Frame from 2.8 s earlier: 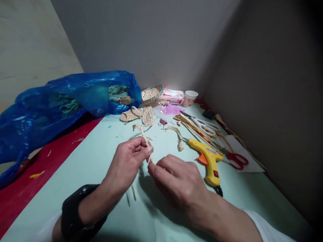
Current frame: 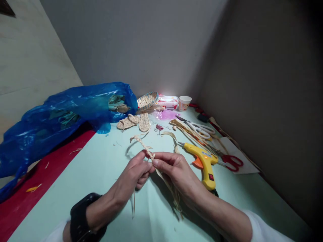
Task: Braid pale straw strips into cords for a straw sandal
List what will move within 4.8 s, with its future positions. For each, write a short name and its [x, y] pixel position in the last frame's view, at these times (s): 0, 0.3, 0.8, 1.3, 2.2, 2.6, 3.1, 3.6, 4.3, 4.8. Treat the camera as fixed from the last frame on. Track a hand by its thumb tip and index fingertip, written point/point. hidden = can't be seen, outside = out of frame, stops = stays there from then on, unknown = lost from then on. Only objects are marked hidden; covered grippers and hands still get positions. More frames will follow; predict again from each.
braided straw cord: [150, 155] [151, 156] [146, 153] [142, 154] [139, 152] [141, 156] [145, 161] [148, 166] [149, 159] [149, 141]
pink binder clip: [159, 128] [159, 128] [159, 128] [159, 128] [156, 136] [153, 143] [151, 156] [156, 157] [152, 161] [153, 135]
left hand: [154, 161]/[153, 162] [155, 157]/[150, 158] [150, 154]/[146, 160] [146, 152]/[141, 159] [143, 155]/[138, 163] [146, 160]/[139, 170] [151, 165]/[144, 174] [151, 178]/[145, 187] [150, 176]/[141, 185] [152, 143]/[148, 149]
right hand: [152, 161]/[150, 166] [155, 159]/[158, 153] [156, 174]/[153, 178] [146, 187]/[144, 188] [159, 128]/[159, 130] [154, 135]/[158, 142] [151, 163]/[148, 160] [161, 158]/[155, 158] [155, 161]/[152, 163] [156, 132]/[153, 132]

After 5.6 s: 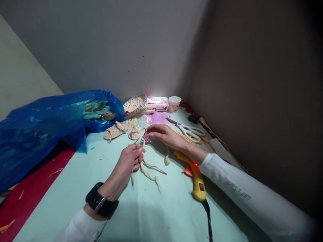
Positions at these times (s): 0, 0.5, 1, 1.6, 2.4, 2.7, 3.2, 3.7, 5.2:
braided straw cord: [143, 146] [145, 152] [147, 157] [150, 159] [151, 158] [153, 158] stops
pink binder clip: [146, 138] [148, 145] [151, 145] stops
left hand: [147, 148]/[143, 152] [148, 154]/[145, 160] [149, 160]/[148, 161] [153, 164]/[150, 164] [153, 171]/[157, 177] [153, 164]/[155, 170] [156, 162]/[156, 166] [152, 160]/[151, 167] [157, 158]/[149, 165]
right hand: [150, 134]/[146, 132] [151, 141]/[149, 143] [150, 161]/[149, 164] [157, 161]/[153, 165] [155, 159]/[152, 166] [154, 156]/[155, 164] [156, 160]/[154, 167] [158, 162]/[157, 166] [182, 145]/[182, 155]

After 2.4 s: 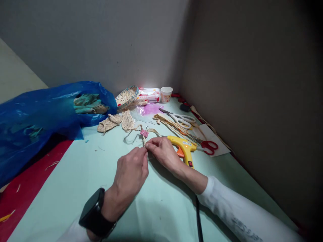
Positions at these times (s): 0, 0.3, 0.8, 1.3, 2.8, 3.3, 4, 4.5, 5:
bundle of pale straw strips: [174, 127] [174, 127] [174, 127] [174, 127] [174, 127] [174, 127] [174, 127] [171, 121] [182, 114]
left hand: [147, 155]/[151, 160] [146, 149]/[148, 154] [149, 147]/[150, 151] [146, 147]/[145, 153] [150, 144]/[143, 151] [150, 144]/[144, 151] [150, 143]/[145, 151] [150, 143]/[145, 151] [147, 145]/[146, 152]
right hand: [148, 145]/[146, 152] [148, 143]/[149, 150] [149, 147]/[148, 152] [151, 148]/[151, 152] [172, 129]/[173, 139] [150, 147]/[150, 150] [175, 138]/[173, 143] [184, 126]/[184, 133] [190, 110]/[188, 118]

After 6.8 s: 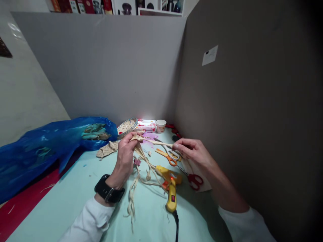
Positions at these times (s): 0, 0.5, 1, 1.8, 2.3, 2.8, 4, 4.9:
bundle of pale straw strips: [142, 153] [142, 165] [179, 161] [182, 148] stops
wide pale straw strip: [161, 143] [182, 134] [172, 135] [167, 154] [162, 160] [165, 162] [153, 181] [153, 185]
left hand: [140, 142]/[142, 137] [136, 131]/[139, 131] [177, 128]/[178, 128] [168, 146]/[164, 147] [162, 148]/[160, 148] [165, 152]/[163, 153] [154, 146]/[153, 149] [163, 152]/[163, 157]
right hand: [174, 144]/[174, 152] [190, 136]/[191, 146] [174, 141]/[173, 144] [166, 149]/[164, 151] [162, 153]/[162, 154] [163, 152]/[164, 154] [154, 165]/[154, 168] [164, 150]/[164, 150]

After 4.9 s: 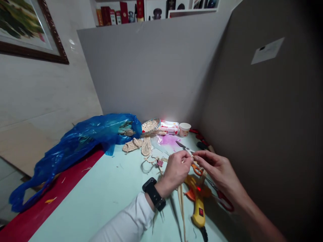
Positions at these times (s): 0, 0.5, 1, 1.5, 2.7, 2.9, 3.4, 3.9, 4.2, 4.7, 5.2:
wide pale straw strip: [180, 192] [181, 191] [178, 200] [185, 200] [166, 191] [164, 191] [173, 193] [173, 200] [172, 201] [186, 162] [305, 216]
thin pale straw strip: hidden hidden hidden hidden hidden hidden hidden hidden hidden [159, 167] [139, 144]
left hand: [193, 158]/[193, 164] [190, 158]/[191, 164] [190, 162]/[193, 165] [198, 167]/[198, 173] [192, 164]/[188, 168] [189, 163]/[188, 168] [189, 163]/[185, 161] [190, 166]/[186, 164] [184, 165]/[182, 165] [161, 151]/[160, 148] [133, 131]/[135, 132]
right hand: [195, 157]/[193, 156] [193, 158]/[192, 161] [192, 161]/[192, 167] [206, 153]/[201, 156] [191, 159]/[193, 169] [191, 159]/[190, 167] [187, 164]/[188, 166] [188, 167]/[188, 169] [188, 168]/[188, 169] [213, 163]/[210, 165] outside

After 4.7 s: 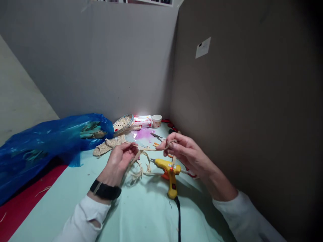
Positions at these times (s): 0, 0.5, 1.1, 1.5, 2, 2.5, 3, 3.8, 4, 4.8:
wide pale straw strip: [156, 149] [229, 162] [198, 187] [186, 173] [186, 201] stops
thin pale straw strip: [132, 161] [110, 144] [163, 161] [161, 156] [154, 194] [186, 188] [170, 208] [176, 221] [177, 225] [156, 209]
left hand: [134, 145]/[131, 143] [99, 131]/[102, 132] [157, 136]/[155, 134] [160, 137]/[158, 135] [156, 153]/[157, 157] [131, 161]/[129, 165] [142, 171]/[143, 171] [135, 173]/[132, 173] [133, 169]/[132, 171] [136, 169]/[135, 169]
right hand: [172, 143]/[171, 145] [256, 123]/[264, 122] [194, 127]/[195, 129] [185, 135]/[183, 134] [153, 155]/[150, 149] [160, 147]/[159, 150] [150, 168]/[150, 171] [147, 201]/[140, 196] [158, 185]/[156, 188] [137, 173]/[136, 172]

